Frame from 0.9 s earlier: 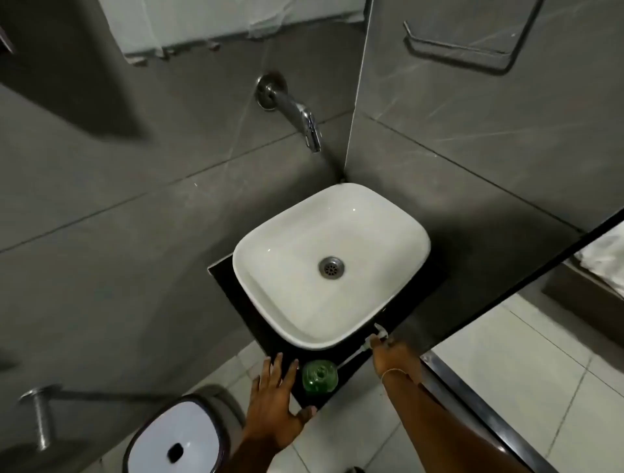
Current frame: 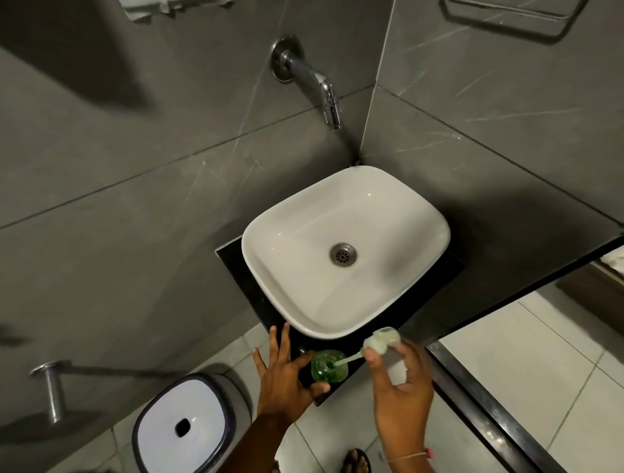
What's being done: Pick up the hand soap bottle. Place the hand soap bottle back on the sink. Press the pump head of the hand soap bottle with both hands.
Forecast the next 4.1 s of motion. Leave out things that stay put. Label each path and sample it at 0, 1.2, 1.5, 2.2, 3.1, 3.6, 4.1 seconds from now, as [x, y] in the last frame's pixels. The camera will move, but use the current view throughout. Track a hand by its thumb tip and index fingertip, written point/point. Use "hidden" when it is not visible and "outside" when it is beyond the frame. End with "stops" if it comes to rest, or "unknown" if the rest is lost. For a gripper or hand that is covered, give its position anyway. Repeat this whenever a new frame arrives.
white soap pump head with dip tube: [378, 342] [332, 359] [334, 360] [334, 363] [329, 361] [329, 364] [332, 366]
right hand: [366, 355]/[380, 344] [316, 367]/[339, 368] [314, 370]/[335, 362] [318, 370]/[330, 356] [314, 371]/[334, 362] [330, 364]/[325, 351] [342, 361]/[322, 359]

